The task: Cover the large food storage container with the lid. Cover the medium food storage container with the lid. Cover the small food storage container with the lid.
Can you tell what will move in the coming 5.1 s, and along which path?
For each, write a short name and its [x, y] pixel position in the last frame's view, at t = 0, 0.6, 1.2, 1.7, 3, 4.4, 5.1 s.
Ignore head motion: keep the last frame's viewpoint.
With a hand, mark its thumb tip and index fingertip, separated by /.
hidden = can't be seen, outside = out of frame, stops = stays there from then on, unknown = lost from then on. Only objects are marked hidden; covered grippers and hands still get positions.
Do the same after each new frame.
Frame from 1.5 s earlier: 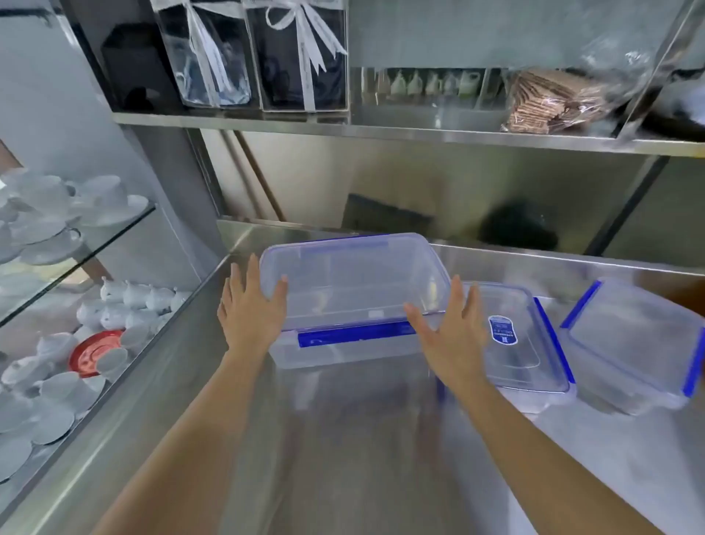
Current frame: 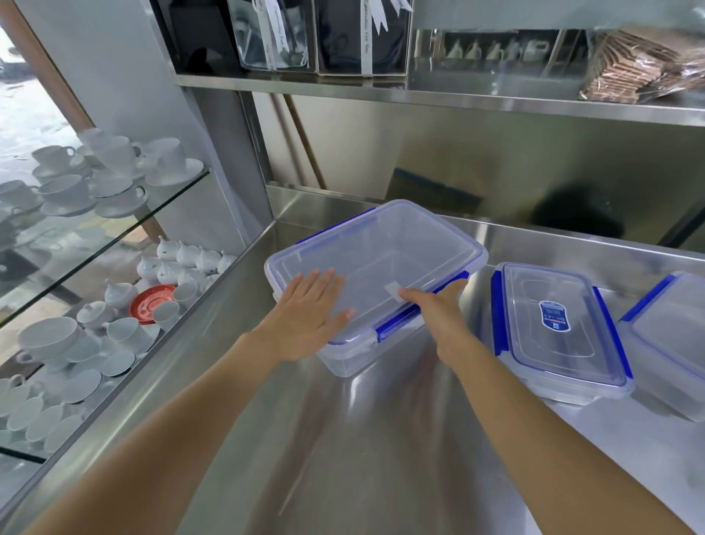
large clear container with blue-clip lid: [374, 281] [368, 282] [366, 281] [348, 278] stops
small clear container with blue lid label: [557, 331] [557, 331] [557, 331] [557, 331] [548, 318] [541, 318] [541, 318]
medium clear container with blue-clip lid: [674, 342] [674, 342] [674, 342] [674, 342] outside outside outside
left hand: [356, 320]/[342, 275] [294, 271]/[282, 264] [307, 282]/[280, 293] [515, 264]/[506, 247] [587, 315]/[573, 285] outside/[682, 340] outside/[683, 335]
right hand: [399, 290]/[452, 275] [367, 305]/[412, 284] [405, 283]/[419, 272] [570, 291]/[574, 282] [703, 334]/outside outside outside

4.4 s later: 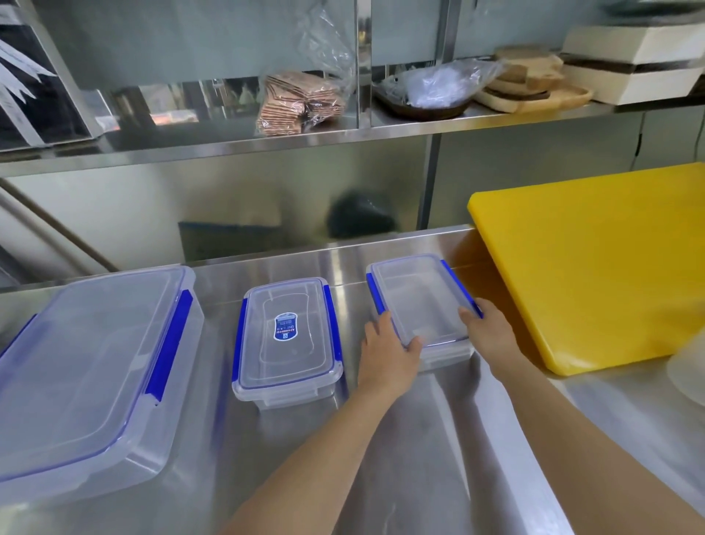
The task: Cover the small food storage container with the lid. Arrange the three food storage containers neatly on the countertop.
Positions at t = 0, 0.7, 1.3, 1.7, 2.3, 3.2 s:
large clear container with blue-clip lid: [88, 381] [88, 381] [88, 381] [88, 381] [88, 381] [107, 373]
small clear container with blue lid label: [286, 340] [286, 340] [287, 339] [296, 325] stops
medium clear container with blue-clip lid: [422, 307] [435, 302] stops
left hand: [418, 333]/[391, 312] [425, 322]/[396, 305] [274, 349]/[247, 342] [280, 334]/[263, 327] [110, 300]/[104, 294] outside
right hand: [462, 307]/[470, 298] [476, 302]/[491, 308] [299, 394]/[319, 320] [303, 377]/[323, 312] [196, 351]/[220, 324] [81, 408]/[154, 361]

